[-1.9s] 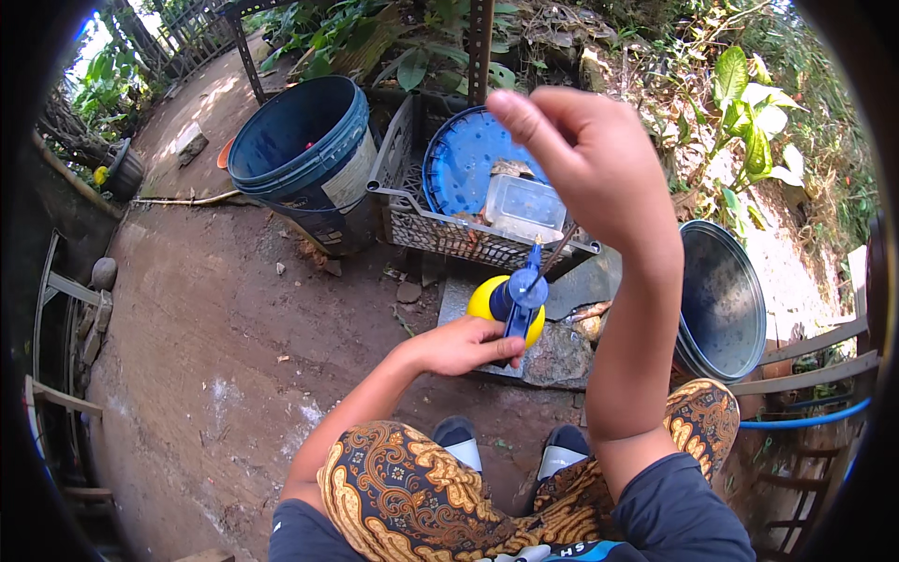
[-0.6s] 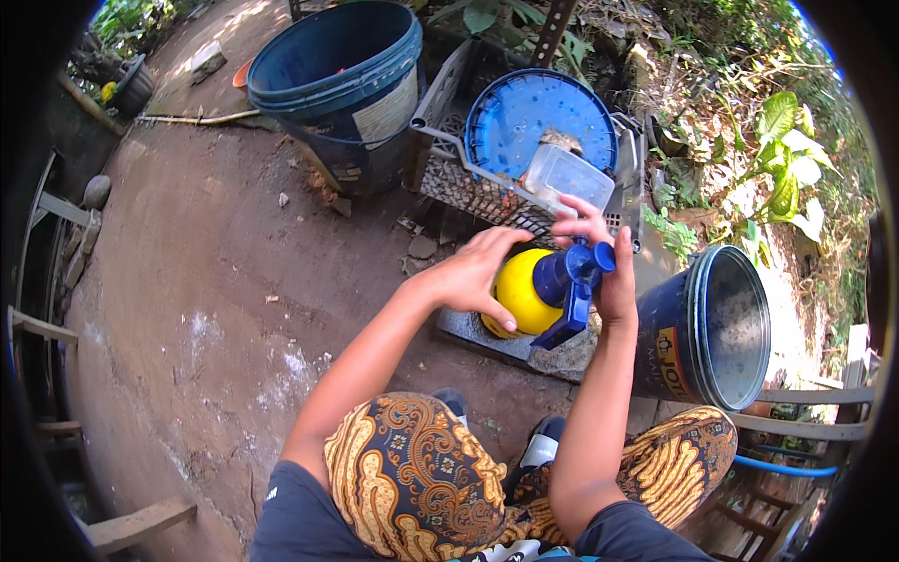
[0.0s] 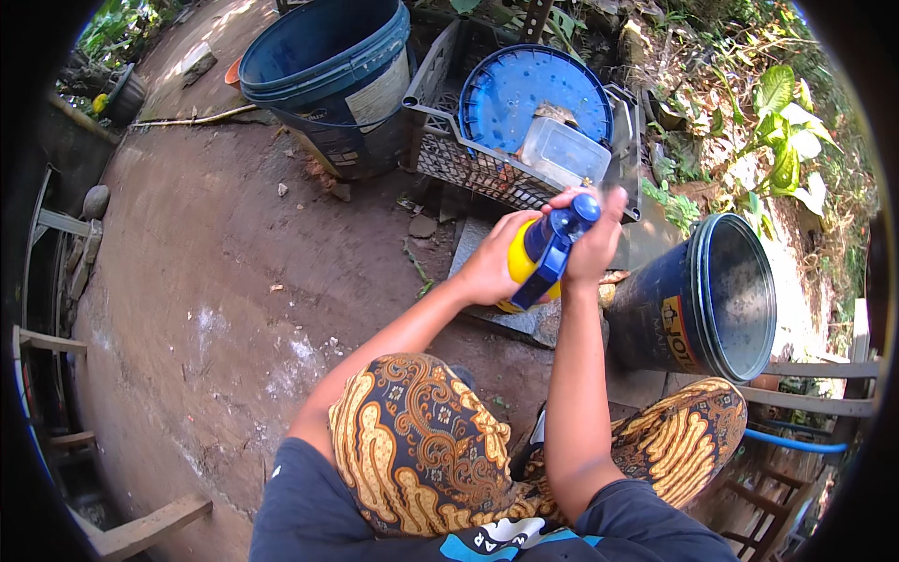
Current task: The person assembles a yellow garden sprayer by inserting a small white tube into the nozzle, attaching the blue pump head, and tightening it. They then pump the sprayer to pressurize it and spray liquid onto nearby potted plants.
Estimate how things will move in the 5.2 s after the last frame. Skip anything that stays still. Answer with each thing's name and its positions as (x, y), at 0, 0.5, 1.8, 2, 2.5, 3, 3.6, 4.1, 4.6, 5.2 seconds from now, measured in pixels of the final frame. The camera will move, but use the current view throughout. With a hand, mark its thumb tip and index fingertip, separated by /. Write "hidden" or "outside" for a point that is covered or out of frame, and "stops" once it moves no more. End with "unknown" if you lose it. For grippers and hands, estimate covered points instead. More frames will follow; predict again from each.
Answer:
yellow garden sprayer with blue pump head: (542, 256) (548, 262) (557, 272) (554, 266) (556, 264) (558, 265) (561, 269) (559, 266) (555, 263) (547, 265)
left hand: (549, 296)/(539, 214) (548, 305)/(549, 297) (547, 336)/(541, 337) (547, 329)/(541, 332) (544, 321)/(540, 329) (542, 325)/(543, 329) (541, 316)/(540, 322) (542, 315)/(543, 323) (546, 323)/(547, 330) (527, 305)/(515, 287)
right hand: (627, 197)/(565, 199) (606, 152)/(622, 202) (653, 117)/(654, 198) (589, 151)/(602, 206) (598, 132)/(608, 185) (605, 138)/(617, 190) (621, 80)/(647, 158) (608, 114)/(625, 166) (581, 132)/(608, 184) (622, 87)/(663, 164)

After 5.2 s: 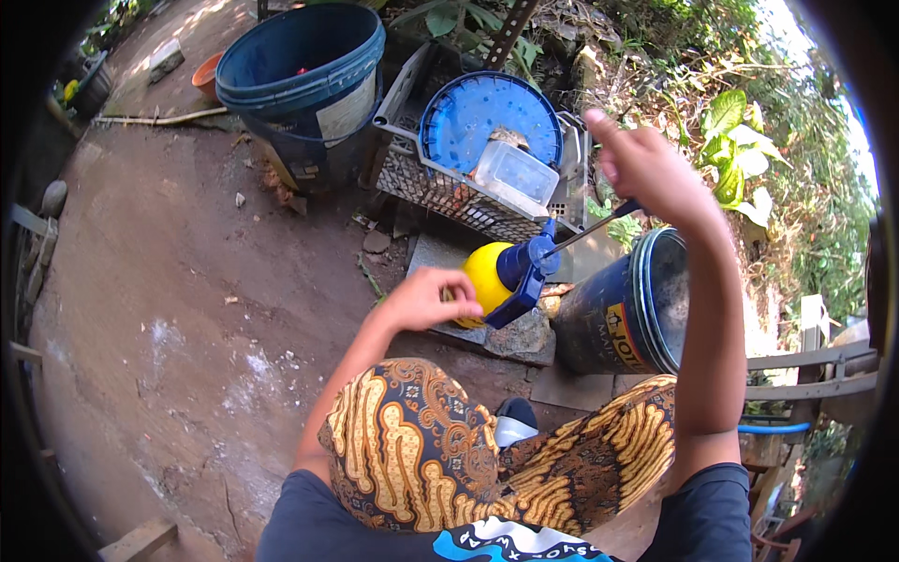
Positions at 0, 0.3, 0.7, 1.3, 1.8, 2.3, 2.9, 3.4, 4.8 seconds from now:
left hand: (482, 316)/(470, 299) (518, 296)/(527, 240) (523, 298)/(533, 247) (524, 294)/(535, 243) (526, 290)/(523, 236) (520, 290)/(525, 234) (518, 289)/(523, 233) (516, 286)/(517, 230) (517, 288)/(516, 228)
right hand: (582, 122)/(612, 188) (526, 186)/(551, 230) (592, 130)/(605, 200) (538, 177)/(558, 226) (551, 153)/(557, 210) (555, 142)/(571, 205) (581, 102)/(599, 172) (593, 97)/(597, 158) (612, 83)/(616, 156)

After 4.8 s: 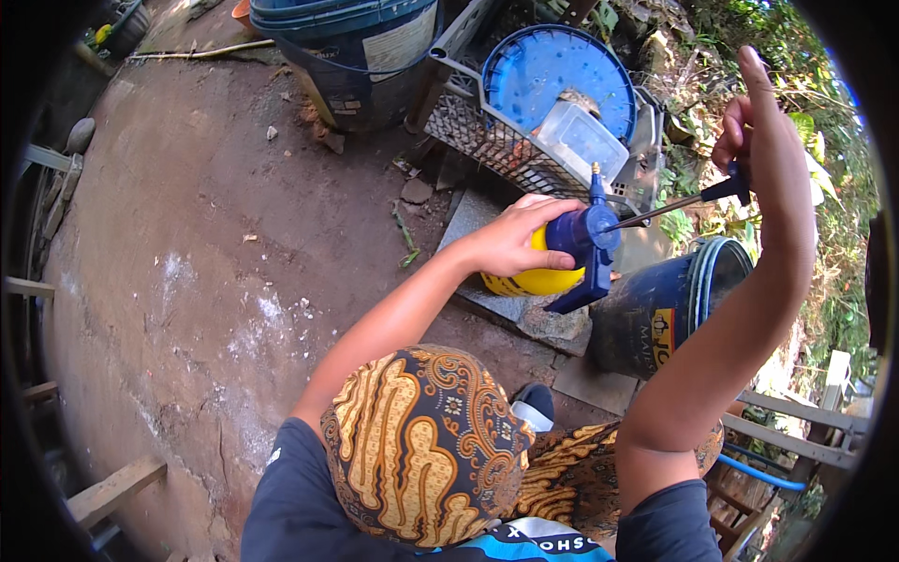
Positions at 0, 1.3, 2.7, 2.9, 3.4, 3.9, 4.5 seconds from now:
yellow garden sprayer with blue pump head: (552, 254) (570, 257) (563, 254) (566, 255) (562, 255) (566, 255) (614, 270)
right hand: (721, 64)/(710, 147) (647, 124)/(634, 170) (597, 290)/(566, 289) (601, 288)/(567, 291) (601, 288)/(567, 289) (597, 289)/(563, 290) (546, 274)/(537, 289)

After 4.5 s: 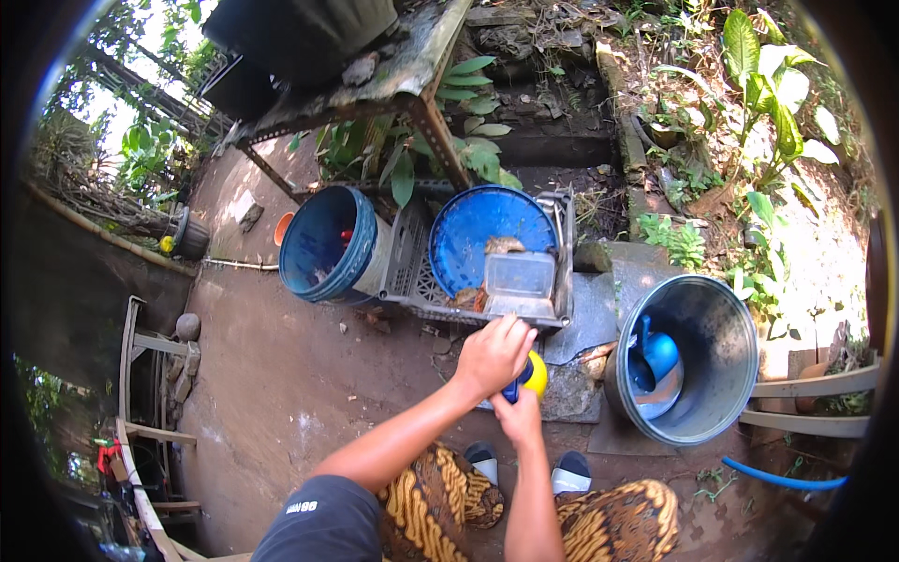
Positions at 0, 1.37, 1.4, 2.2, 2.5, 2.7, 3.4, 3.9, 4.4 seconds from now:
yellow garden sprayer with blue pump head: (523, 377) hidden hidden hidden (52, 286) (83, 232) (84, 238) (75, 249) (110, 194)

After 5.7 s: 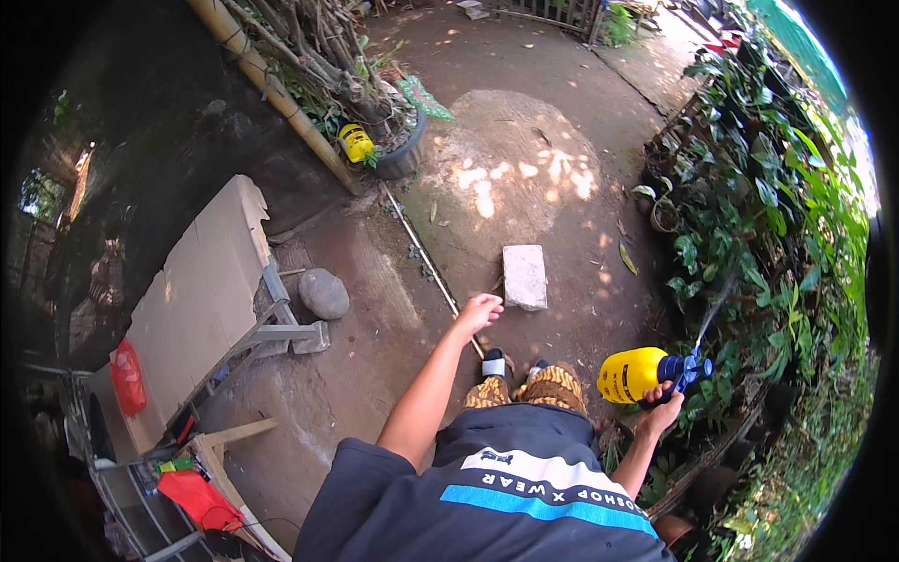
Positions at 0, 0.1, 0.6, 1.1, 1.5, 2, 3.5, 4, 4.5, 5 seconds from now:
yellow garden sprayer with blue pump head: (643, 375) (638, 350) (638, 279) (653, 262) (647, 254) (657, 243) (674, 197) (697, 153) (646, 129) (635, 139)
left hand: (493, 299)/(496, 301) (507, 291)/(513, 294) (533, 233)/(537, 238) (584, 191)/(589, 196) (594, 145)/(598, 152) (573, 151)/(578, 155) (685, 175)/(687, 176) (740, 133)/(741, 135) (692, 120)/(690, 126) (679, 134)/(678, 141)
right hand: (672, 386)/(663, 383) (675, 362)/(666, 360) (668, 280)/(660, 277) (677, 264)/(668, 262) (680, 271)/(671, 266) (682, 239)/(675, 238) (661, 191)/(654, 196) (669, 164)/(662, 165) (624, 141)/(618, 139) (623, 146)/(615, 146)

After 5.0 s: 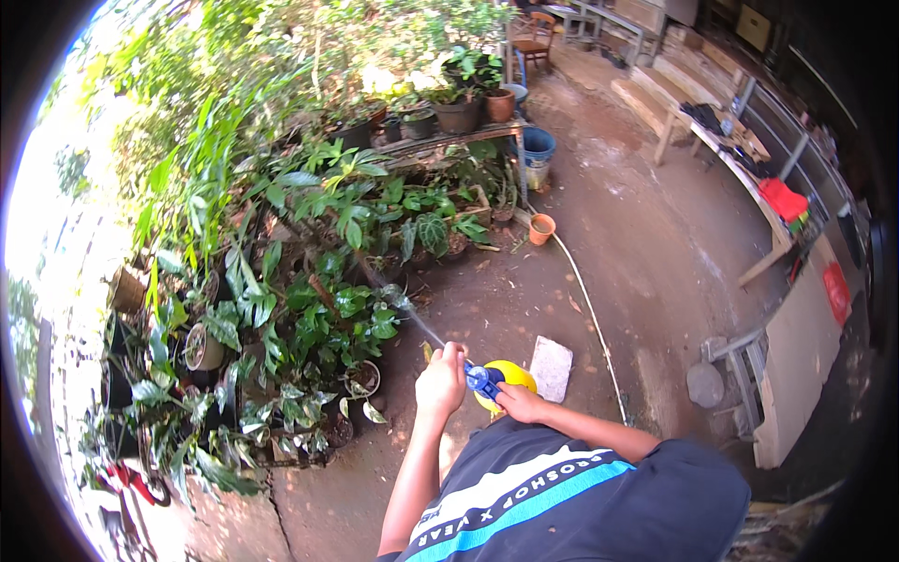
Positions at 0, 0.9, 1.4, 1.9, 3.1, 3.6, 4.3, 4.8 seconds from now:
yellow garden sprayer with blue pump head: (500, 385) (491, 407) (496, 413) (513, 423) (593, 432) (582, 429) (544, 447) (526, 496)
left hand: (460, 355)/(457, 353) (464, 427)/(455, 412) (463, 426)/(474, 421) (466, 414)/(484, 417) (576, 436)/(558, 428) (552, 457)/(541, 447) (516, 495)/(498, 479) (494, 517)/(481, 507)
right hand: (496, 396)/(498, 403) (499, 422)/(499, 419) (505, 434)/(506, 430) (518, 435)/(517, 433) (596, 427)/(593, 432) (593, 425)/(590, 432) (555, 439)/(553, 445) (533, 463)/(532, 469)

